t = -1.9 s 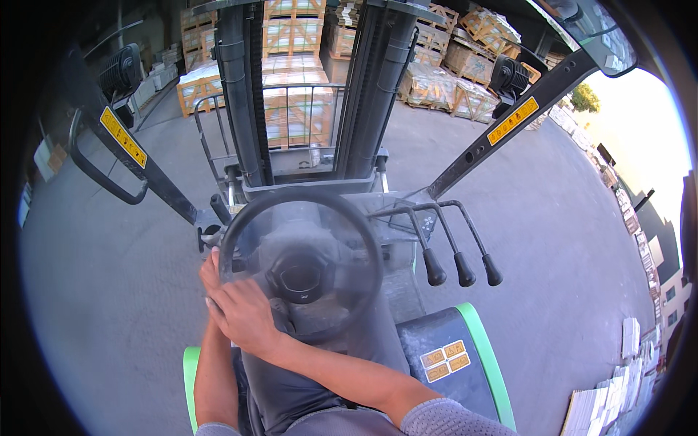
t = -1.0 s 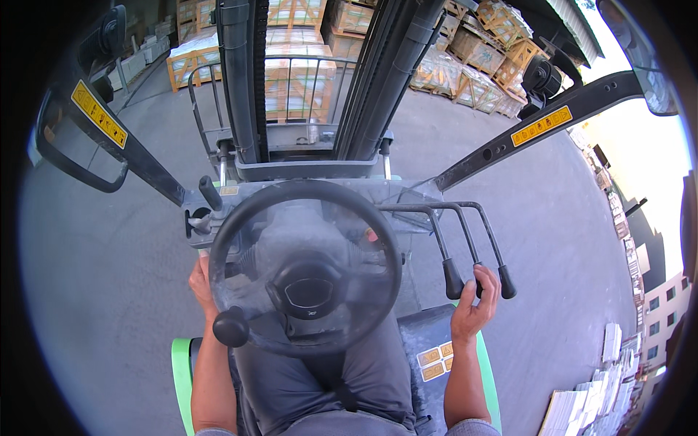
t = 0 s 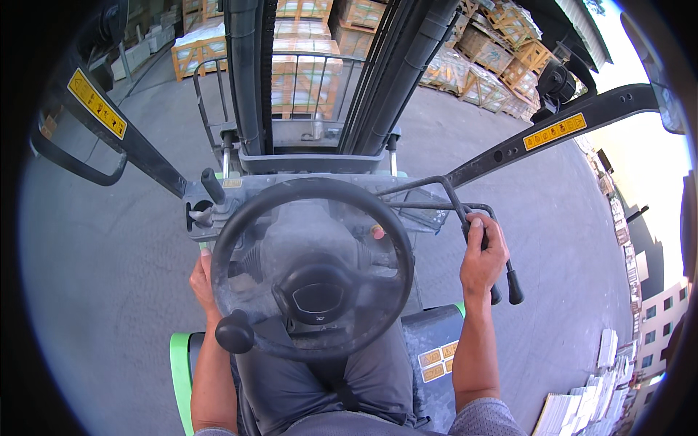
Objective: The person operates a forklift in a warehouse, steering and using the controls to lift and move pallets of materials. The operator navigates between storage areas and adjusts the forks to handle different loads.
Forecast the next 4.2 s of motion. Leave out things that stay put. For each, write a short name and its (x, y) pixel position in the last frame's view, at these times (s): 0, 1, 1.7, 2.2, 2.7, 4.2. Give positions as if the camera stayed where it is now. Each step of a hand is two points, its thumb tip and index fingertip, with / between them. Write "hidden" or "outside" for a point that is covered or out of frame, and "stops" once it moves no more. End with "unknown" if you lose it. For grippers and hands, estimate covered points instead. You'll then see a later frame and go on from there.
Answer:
black steering wheel: (313, 274) (313, 274) (313, 274) (313, 274) (291, 242) (261, 252)
black-knobbed lift lever: (469, 227) (454, 264) stops
black-knobbed tilt lever: (492, 287) (498, 213) (494, 205) (483, 243) (457, 252) (457, 252)
left hand: (203, 250)/(215, 263) (203, 248)/(216, 260) (199, 245)/(213, 261) (212, 260)/(211, 257) (203, 246)/(204, 240) (195, 276)/(196, 269)
right hand: (476, 223)/(473, 219) (511, 206)/(505, 208) (505, 196)/(501, 199) (491, 240)/(489, 238) (217, 312)/(222, 273) (312, 355)/(318, 352)

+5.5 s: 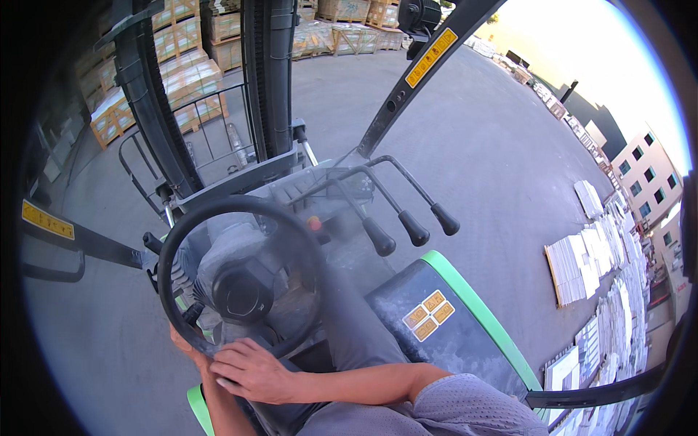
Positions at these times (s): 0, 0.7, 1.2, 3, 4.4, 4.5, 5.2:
black steering wheel: (241, 283) (238, 326) (238, 326) hidden hidden hidden hidden
black-knobbed lift lever: (373, 230) (339, 323) (406, 407) hidden hidden hidden hidden
left hand: (184, 316)/(182, 313) (139, 360)/(136, 353) outside/(153, 431) unknown
right hand: (222, 382)/(214, 366) (311, 353)/(320, 331) outside unknown

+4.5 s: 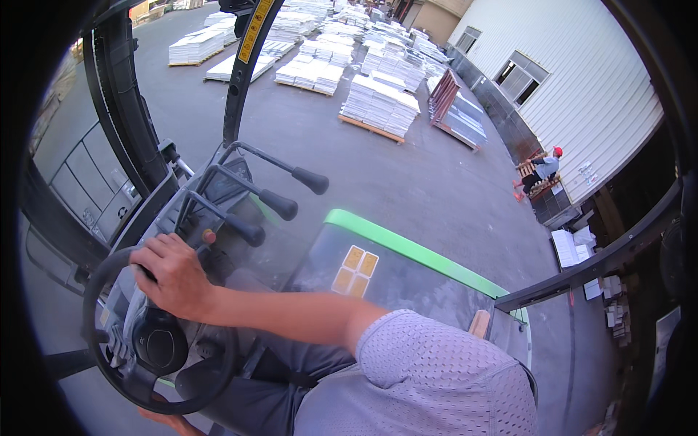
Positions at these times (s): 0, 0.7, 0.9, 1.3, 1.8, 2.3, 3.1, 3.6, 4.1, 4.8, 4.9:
black steering wheel: (159, 332) (295, 395) (334, 395) (347, 360) (344, 370) (287, 404) (137, 311) (106, 228) (99, 185) (97, 292) (98, 297)
left hand: (136, 381)/(135, 379) outside/(234, 435) (266, 417)/(250, 420) (257, 403)/(263, 407) (301, 408)/(316, 399) (308, 370)/(312, 376) (233, 336)/(232, 340) (187, 277)/(187, 279) (174, 246)/(175, 253) (160, 299)/(152, 298) (161, 303)/(154, 301)
right hand: (139, 275)/(138, 266) outside outside (389, 418)/(385, 422) (420, 383)/(418, 385) (233, 348)/(227, 337) (116, 251)/(117, 247) (133, 250)/(131, 245) (73, 177)/(73, 175) (71, 293)/(67, 290) (72, 295)/(69, 291)

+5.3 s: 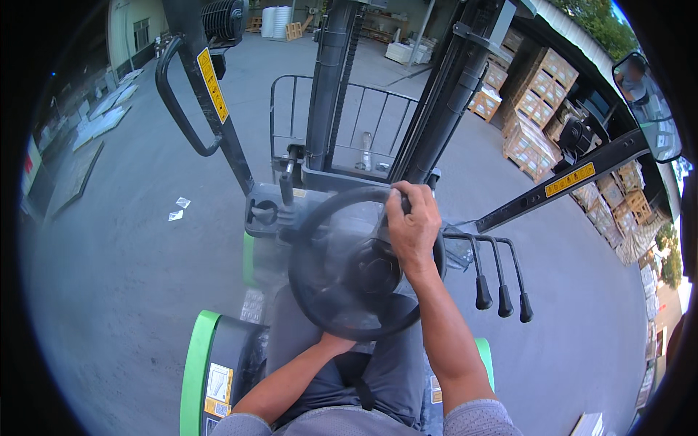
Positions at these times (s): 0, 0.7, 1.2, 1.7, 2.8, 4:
black steering wheel: (369, 265) (362, 184) (333, 155) (337, 114) (314, 94) (316, 95)
left hand: (362, 334)/(358, 329) (359, 277)/(358, 274) (339, 249)/(336, 248) (335, 223)/(331, 223) (325, 184)/(325, 187) (328, 188)/(325, 188)
right hand: (395, 196)/(399, 189) (326, 232)/(328, 223) (279, 117)/(283, 113) (353, 100)/(356, 97) (331, 76)/(333, 75) (325, 72)/(326, 70)

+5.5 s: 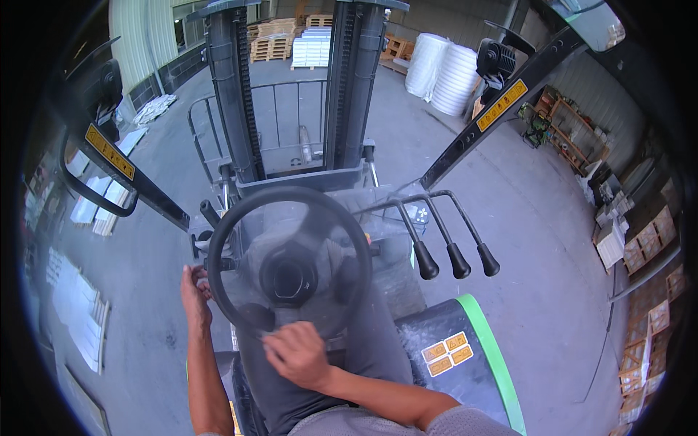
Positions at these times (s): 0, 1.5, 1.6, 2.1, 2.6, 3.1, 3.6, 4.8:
black steering wheel: (288, 268) (304, 277) (309, 278) (309, 253) (304, 261) (304, 261) (304, 261) (245, 214)
black-knobbed lift lever: (421, 252) (421, 252) (421, 252) (421, 252) (451, 251) (445, 200) (421, 218) (376, 133)
left hand: (188, 267)/(204, 269) (217, 248)/(227, 260) (219, 248)/(230, 263) (225, 225)/(232, 241) (215, 232)/(223, 248) (216, 223)/(219, 240) (206, 219)/(211, 224) (185, 201)/(191, 207)
right hand: (271, 346)/(270, 337) (364, 231)/(367, 222) (362, 225)/(365, 216) (315, 177)/(328, 160) (446, 238)/(449, 228) (441, 183)/(441, 182) (410, 211)/(417, 199) (177, 170)/(179, 158)

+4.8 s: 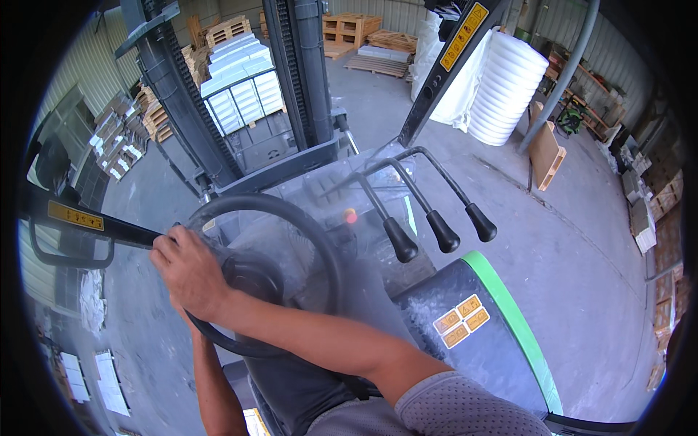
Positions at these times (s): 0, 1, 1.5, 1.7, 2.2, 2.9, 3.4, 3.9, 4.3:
black steering wheel: (256, 278) (288, 244) (294, 238) (294, 238) (294, 238) (294, 238) (294, 238) (289, 244) (297, 259)
black-knobbed tilt lever: (436, 223) (436, 223) (449, 178) (444, 184) (453, 212) (441, 208) (428, 182) stops
left hand: (186, 276)/(194, 276) (214, 255)/(225, 260) (226, 259)/(235, 258) (218, 272)/(230, 270) (222, 269)/(230, 270) (222, 262)/(228, 261) (235, 270)/(233, 265) (234, 281)/(231, 277) (230, 291)/(230, 289)
right hand: (165, 270)/(160, 255) (228, 313)/(215, 299) (436, 169)/(444, 157) (434, 189)/(446, 174) (448, 220)/(454, 205) (438, 218)/(445, 203) (420, 194)/(426, 174) (266, 314)/(251, 282) (209, 306)/(208, 300)

